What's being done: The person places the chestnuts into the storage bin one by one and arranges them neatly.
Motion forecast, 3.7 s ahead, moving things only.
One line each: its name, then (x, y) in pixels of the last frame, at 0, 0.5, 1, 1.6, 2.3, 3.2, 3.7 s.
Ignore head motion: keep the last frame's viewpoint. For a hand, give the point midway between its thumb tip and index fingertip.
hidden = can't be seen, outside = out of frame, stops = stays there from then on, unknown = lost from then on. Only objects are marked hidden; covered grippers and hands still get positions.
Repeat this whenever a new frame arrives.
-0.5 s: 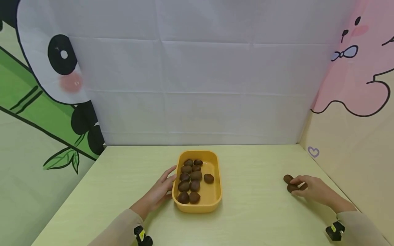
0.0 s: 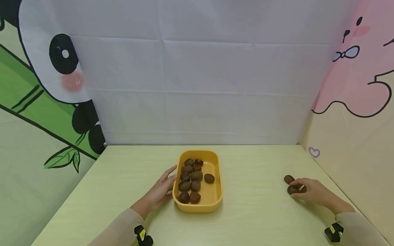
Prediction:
round brown chestnut: (293, 190) (278, 184) (244, 174) (214, 175) (205, 189) (205, 191) (203, 188)
right hand: (284, 191) (269, 185) (237, 175) (207, 176) (198, 190) (197, 188) unknown

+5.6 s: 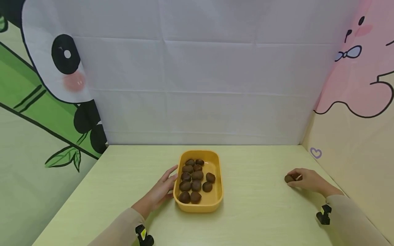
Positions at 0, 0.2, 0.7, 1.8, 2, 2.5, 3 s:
oval brown chestnut: (290, 179) (285, 177) (262, 172) (212, 183) (208, 190) (206, 198) hidden
right hand: (280, 180) (276, 178) (254, 173) (205, 183) (202, 190) (201, 197) unknown

